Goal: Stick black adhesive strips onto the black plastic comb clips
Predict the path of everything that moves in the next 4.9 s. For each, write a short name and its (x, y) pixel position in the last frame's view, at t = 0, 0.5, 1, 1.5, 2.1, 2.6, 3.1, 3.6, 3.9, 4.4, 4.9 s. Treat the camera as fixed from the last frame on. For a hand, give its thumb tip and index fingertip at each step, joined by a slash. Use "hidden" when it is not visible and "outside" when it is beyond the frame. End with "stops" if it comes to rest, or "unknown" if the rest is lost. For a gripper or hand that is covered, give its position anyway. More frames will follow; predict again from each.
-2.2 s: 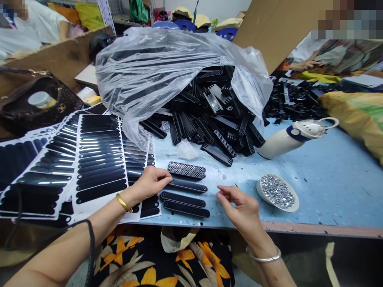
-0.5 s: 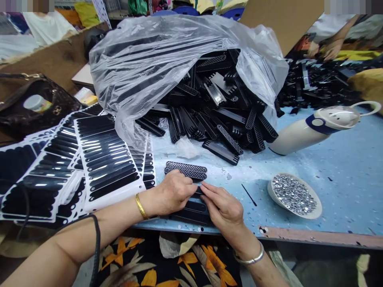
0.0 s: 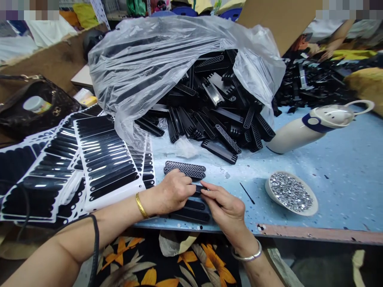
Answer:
black plastic comb clip: (195, 191) (194, 190) (195, 189) (195, 190) (185, 186) (184, 184) (176, 183) (181, 186) (185, 187) (178, 190) (184, 193)
black adhesive strip: (195, 189) (195, 187) (196, 188) (196, 188) (185, 184) (184, 182) (176, 181) (181, 184) (185, 185) (178, 188) (184, 192)
left hand: (189, 189)/(187, 194) (186, 192)/(199, 190) (186, 192)/(198, 192) (189, 190)/(192, 193) (171, 186)/(178, 186) (142, 168)/(146, 172) (156, 176)/(159, 186) (161, 182)/(167, 187) (163, 183)/(168, 189) (98, 235)/(90, 198) (81, 222)/(83, 227)
right hand: (206, 193)/(200, 192) (209, 193)/(200, 189) (208, 193)/(202, 187) (205, 192)/(201, 194) (191, 187)/(185, 187) (186, 183)/(182, 186) (170, 181)/(168, 184) (176, 182)/(178, 188) (192, 189)/(196, 194) (165, 216)/(158, 211) (105, 222)/(99, 222)

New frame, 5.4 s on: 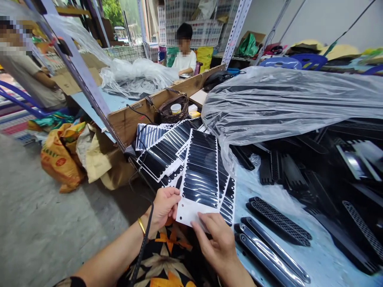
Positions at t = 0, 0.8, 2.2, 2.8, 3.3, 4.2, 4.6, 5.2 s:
white sheet of black adhesive strips: (201, 174) (205, 177) (208, 178) stops
black plastic comb clip: (278, 225) (278, 225) (278, 225) (278, 225) (278, 225) (284, 238) stops
black adhesive strip: (200, 201) (238, 207) outside (338, 227) (332, 229) (322, 232) (317, 229) (314, 226)
left hand: (185, 197)/(182, 198) (191, 194)/(188, 197) (290, 213)/(276, 213) (268, 201)/(265, 203) (264, 233)/(262, 241) (254, 219)/(262, 217) stops
right hand: (197, 218)/(195, 213) (243, 213)/(239, 213) (348, 272)/(335, 262) (323, 256)/(317, 254) unknown

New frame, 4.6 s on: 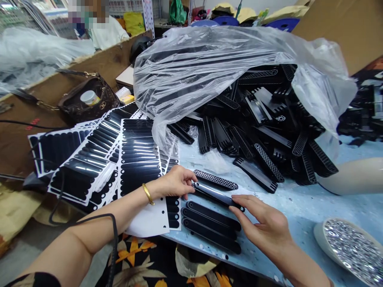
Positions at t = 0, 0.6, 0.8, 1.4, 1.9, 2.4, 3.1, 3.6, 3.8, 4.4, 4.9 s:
black adhesive strip: (218, 196) (216, 194) (216, 195) (217, 196) (216, 196) (216, 196) (216, 196) (216, 196) (216, 196) (216, 197) (222, 202)
left hand: (194, 192)/(199, 187) (193, 192)/(199, 188) (194, 192)/(198, 188) (197, 182)/(197, 185) (196, 182)/(197, 186) (197, 182)/(197, 185) (199, 186)/(198, 188) (198, 187)/(198, 189) (199, 187)/(198, 189) (199, 188)/(198, 190) (213, 197)/(215, 197)
right hand: (234, 203)/(229, 200) (233, 202)/(228, 200) (232, 202)/(228, 200) (233, 202)/(227, 200) (233, 202)/(226, 201) (233, 202)/(226, 201) (233, 202)/(226, 201) (233, 204)/(228, 201) (232, 204)/(228, 201) (250, 210)/(247, 205) (293, 237)/(287, 248)

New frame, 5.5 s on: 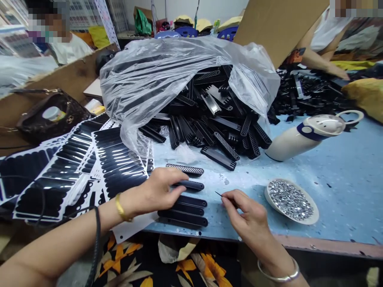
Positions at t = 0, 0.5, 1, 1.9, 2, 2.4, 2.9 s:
thin black pick tool: (223, 197) (211, 193) (206, 190) (205, 189) (205, 189) (205, 188) (204, 186)
left hand: (184, 187)/(189, 185) (196, 191)/(195, 190) stops
right hand: (225, 196)/(220, 200) (211, 190)/(208, 198) (207, 187)/(205, 197) (207, 188)/(203, 196) stops

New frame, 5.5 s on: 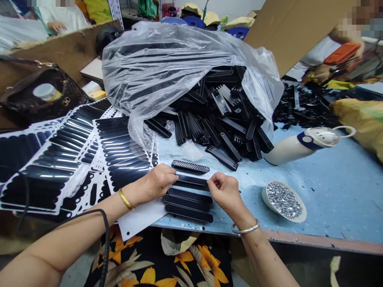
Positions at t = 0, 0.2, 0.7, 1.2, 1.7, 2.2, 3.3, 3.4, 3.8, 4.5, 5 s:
black plastic comb clip: (191, 184) (191, 184) (191, 184) (191, 184) (191, 183) (191, 184) (194, 183) (196, 188) (189, 189) (202, 190) (204, 189)
black adhesive strip: (192, 180) (191, 180) (191, 180) (192, 181) (191, 180) (191, 182) (194, 181) (196, 186) (189, 187) (202, 188) (204, 188)
left hand: (174, 178)/(177, 184) (174, 178)/(177, 184) (175, 178)/(177, 184) (174, 178)/(177, 184) (175, 178)/(177, 184) (175, 177)/(175, 183) (192, 197)/(203, 197) (182, 192)/(192, 194) (167, 183)/(173, 180) (198, 189)/(199, 192) (196, 188)/(195, 194)
right hand: (208, 180)/(210, 187) (209, 180)/(210, 187) (206, 180)/(211, 187) (206, 176)/(206, 184) (201, 174)/(207, 187) (202, 172)/(209, 189) (206, 185)/(201, 185) (206, 185)/(201, 185) (213, 187)/(208, 182) (208, 190)/(201, 187) (209, 190)/(206, 191)

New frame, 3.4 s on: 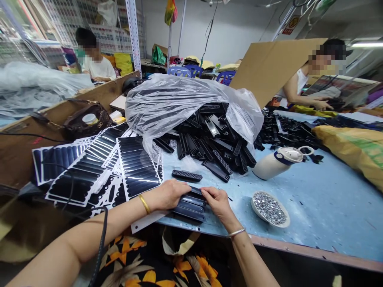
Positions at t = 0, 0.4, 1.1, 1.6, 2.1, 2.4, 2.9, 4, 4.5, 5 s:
white sheet of black adhesive strips: (140, 177) (140, 177) (140, 177) (140, 177) (140, 177) (140, 177) (143, 178) (137, 186) (142, 186) (143, 185)
black plastic comb clip: (193, 192) (187, 192) (198, 194) (199, 194) (198, 194) (189, 192) (183, 191) (172, 191) stops
black adhesive strip: (193, 191) (187, 190) (198, 193) (199, 192) (198, 192) (189, 191) (183, 189) (172, 190) stops
black adhesive strip: hidden hidden hidden hidden hidden hidden (146, 195) (136, 209) (140, 206) (143, 205)
left hand: (182, 195)/(189, 197) (170, 186)/(175, 185) (195, 195)/(196, 198) (193, 194)/(192, 200) (192, 193)/(197, 197) (154, 181)/(157, 181) (136, 220)/(132, 237) (118, 208)/(115, 218) (123, 203)/(123, 210) (126, 203)/(124, 215)
right hand: (201, 191)/(198, 193) (207, 193)/(203, 190) (203, 196)/(197, 193) (204, 196)/(201, 196) (201, 196)/(198, 193) (204, 193)/(203, 196) (181, 186)/(185, 194) (120, 219)/(125, 214) (131, 210)/(131, 207) (123, 210)/(132, 214)

